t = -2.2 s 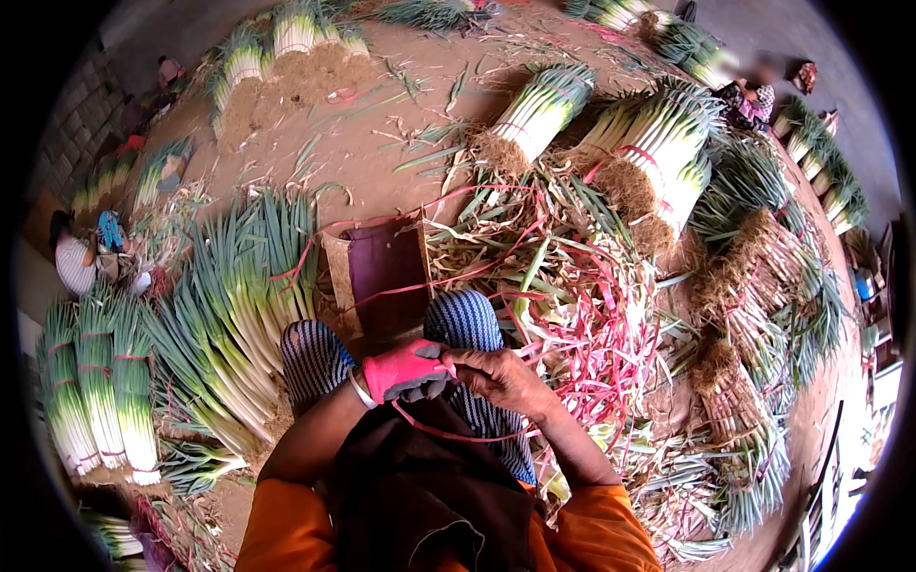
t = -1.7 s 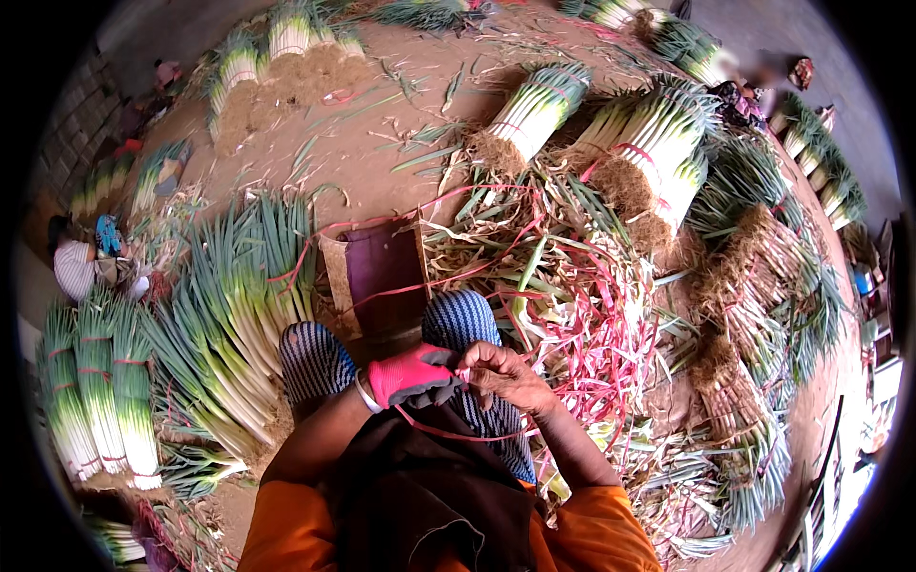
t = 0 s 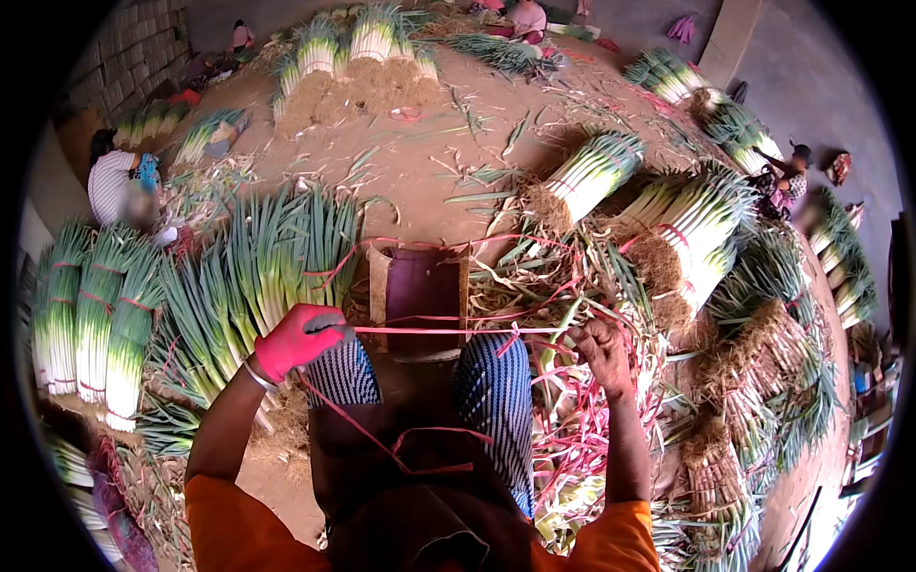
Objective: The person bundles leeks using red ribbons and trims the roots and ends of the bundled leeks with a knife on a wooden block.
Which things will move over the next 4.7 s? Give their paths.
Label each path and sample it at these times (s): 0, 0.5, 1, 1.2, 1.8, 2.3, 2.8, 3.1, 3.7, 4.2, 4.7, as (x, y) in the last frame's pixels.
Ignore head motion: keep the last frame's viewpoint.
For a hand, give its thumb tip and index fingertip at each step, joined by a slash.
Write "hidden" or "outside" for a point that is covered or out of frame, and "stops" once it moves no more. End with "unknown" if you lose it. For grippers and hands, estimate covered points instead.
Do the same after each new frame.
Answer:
red ribbon: (458, 330) (427, 306) (444, 294) (417, 215) (432, 206) (419, 190) (365, 203) stops
left hand: (336, 326)/(334, 328) (267, 294)/(260, 297) (290, 264)/(286, 273) (285, 220)/(286, 227) (328, 205)/(320, 205) (334, 224)/(326, 216) (294, 397)/(295, 396) (255, 439)/(255, 439) (272, 406)/(259, 415) (239, 427)/(236, 431) (256, 407)/(245, 422)
right hand: (583, 330)/(591, 348) (603, 327)/(614, 328) (621, 280)/(635, 288) (584, 218)/(598, 229) (540, 215)/(544, 208) (512, 240)/(511, 229) (464, 240)/(459, 239) (414, 247)/(400, 248) (412, 315)/(406, 309) (421, 314)/(423, 308) (424, 312)/(421, 304)

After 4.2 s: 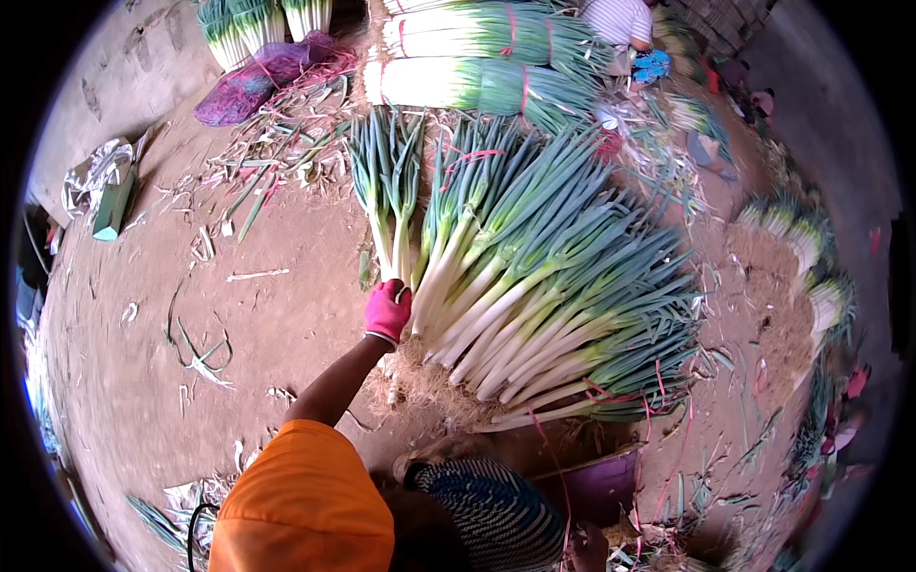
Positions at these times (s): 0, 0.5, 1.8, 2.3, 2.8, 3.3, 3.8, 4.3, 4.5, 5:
handful of leeks: (447, 257) (445, 242) (604, 388) (579, 406) (570, 411) stops
handful of leeks: (391, 229) (391, 229) hidden hidden (390, 242) (378, 238) (388, 242) (415, 273) (410, 266) (435, 247)
left hand: (408, 293)/(401, 286) (439, 306)/(415, 284) (532, 443)/(528, 409) (503, 422)/(508, 400) (404, 304)/(379, 302) (401, 300)/(377, 294) (399, 303)/(396, 304) (452, 350)/(443, 350) (445, 338)/(452, 341) (441, 287)/(476, 286)
right hand: (575, 532)/(580, 525) (578, 538)/(585, 528) (590, 542)/(598, 533) (592, 539)/(598, 529) (591, 542)/(596, 531) (587, 542)/(589, 535) (579, 548)/(579, 540) (590, 524)/(597, 515) stops

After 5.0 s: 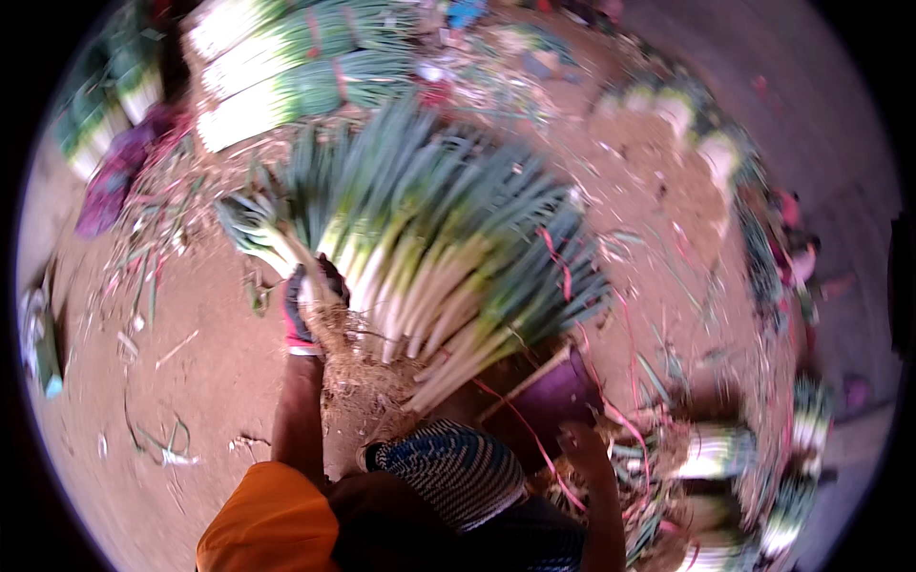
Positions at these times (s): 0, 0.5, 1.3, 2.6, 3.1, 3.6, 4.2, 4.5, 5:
handful of leeks: (283, 243) (497, 257) (499, 327) (499, 327) (499, 327) (499, 327) (499, 327) hidden hidden
handful of leeks: hidden (344, 244) (335, 253) (352, 241) (369, 243) (362, 247) (411, 185) (489, 273) (489, 307)
left hand: (299, 273)/(327, 261) (463, 379)/(454, 360) (326, 302)/(303, 292) (360, 306)/(341, 300) (383, 323)/(357, 309) (369, 313)/(367, 311) (389, 266)/(429, 260) (451, 363)/(441, 335) (411, 352)/(403, 327)
right hand: (561, 440)/(565, 427) (562, 444)/(567, 433) (567, 447)/(569, 436) (557, 450)/(562, 439) (557, 448)/(562, 437) (565, 447)/(569, 437) (564, 449)/(569, 438) (568, 447)/(572, 436) (533, 414)/(534, 408)

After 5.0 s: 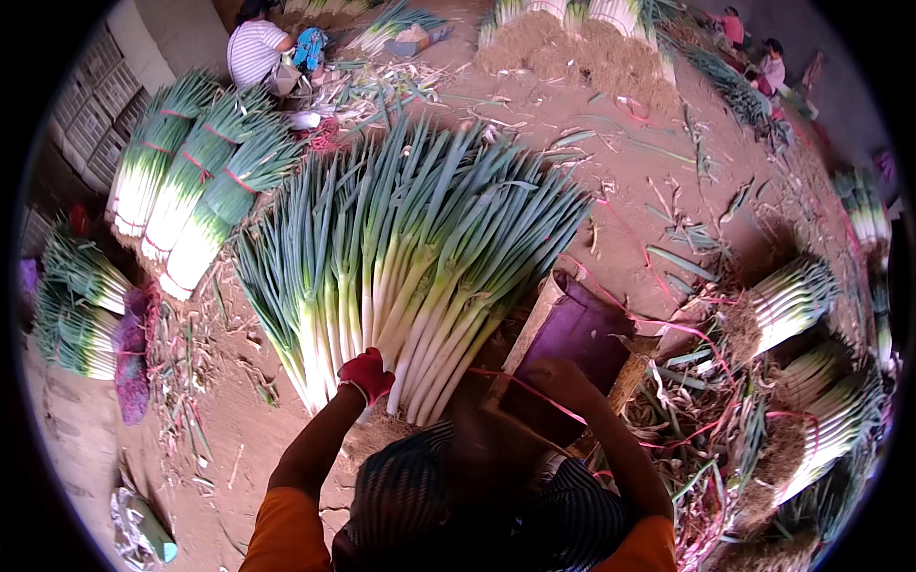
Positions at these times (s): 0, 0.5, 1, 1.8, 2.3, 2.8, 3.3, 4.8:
single leek: (369, 279) (465, 270) (646, 283) (638, 325) (630, 324) (618, 329) (634, 326) (634, 326)
single leek: hidden hidden hidden hidden hidden hidden (402, 261) (591, 309)
left hand: (391, 376)/(374, 358) (390, 366)/(385, 368) (489, 443)/(489, 439) (554, 428)/(545, 425) (555, 425)/(552, 419) (555, 427)/(552, 419) (403, 339)/(393, 336) (552, 376)/(548, 370)
right hand: (531, 379)/(534, 370) (489, 348)/(482, 347) (566, 264)/(564, 263) (607, 345)/(622, 334) (585, 365)/(590, 352) (580, 377)/(586, 364) (576, 377)/(584, 364) (568, 374)/(576, 364)

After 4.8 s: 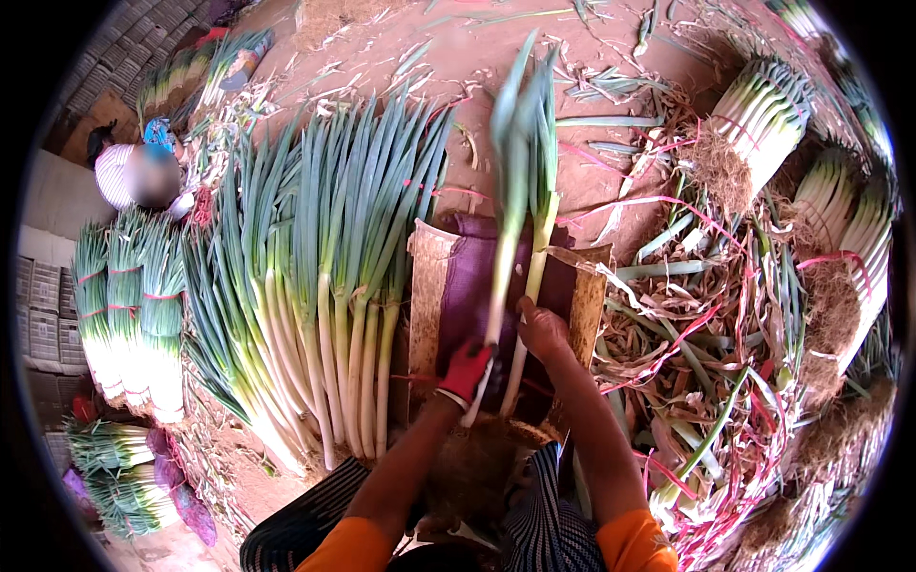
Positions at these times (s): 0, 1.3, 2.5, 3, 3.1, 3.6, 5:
single leek: (508, 236) (521, 265) (521, 255) stops
single leek: (323, 272) (323, 272) (326, 291) (326, 284) (326, 284) (362, 203) (510, 249)
left hand: (484, 344)/(481, 338) (506, 366)/(499, 344) (350, 372)/(340, 361) (365, 364)/(348, 358) (360, 361)/(343, 357) (364, 291)/(383, 283) (501, 356)/(489, 352)
right hand: (517, 326)/(521, 309) (527, 327)/(515, 303) (528, 324)/(518, 302) (526, 324)/(518, 302) (526, 325)/(518, 304) (530, 324)/(521, 303) (519, 330)/(505, 296)

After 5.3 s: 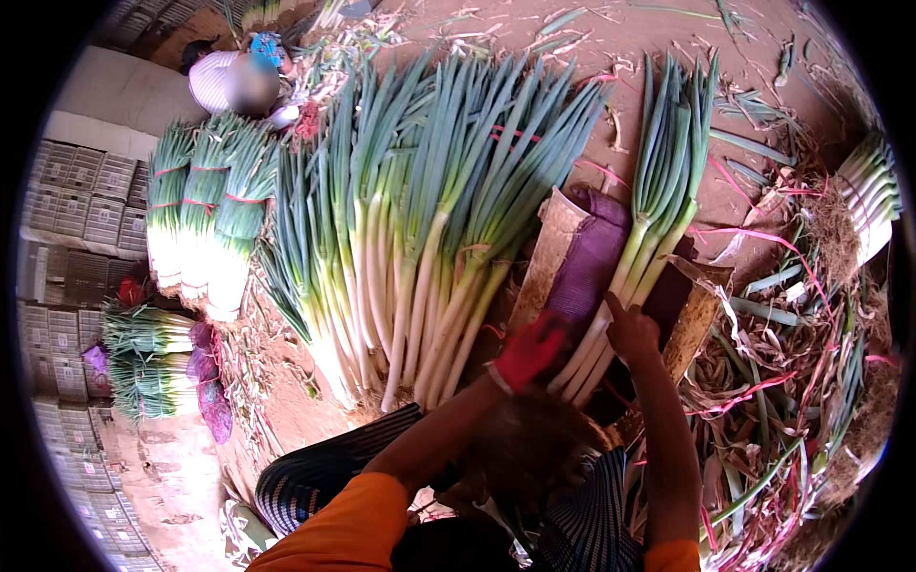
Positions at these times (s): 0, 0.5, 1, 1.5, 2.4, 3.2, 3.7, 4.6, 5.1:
single leek: (406, 269) (406, 262) (582, 171) (605, 236) (608, 243) stops
single leek: (435, 233) (435, 233) (435, 233) (435, 233) (435, 233) (435, 233) (436, 221) (604, 228) (601, 234)
left hand: (559, 327)/(559, 318) (411, 324)/(401, 327) (545, 286)/(545, 273) (569, 321)/(560, 309) (566, 337)/(556, 326) (541, 342)/(542, 325) (421, 311)/(405, 303) (559, 343)/(548, 330) (559, 341)/(553, 328)
right hand: (618, 322)/(611, 292) (617, 324)/(609, 295) (611, 324)/(605, 293) (614, 326)/(607, 293) (613, 325)/(607, 292) (600, 335)/(590, 298) (599, 335)/(589, 299) (595, 336)/(590, 301) (594, 340)/(575, 304)

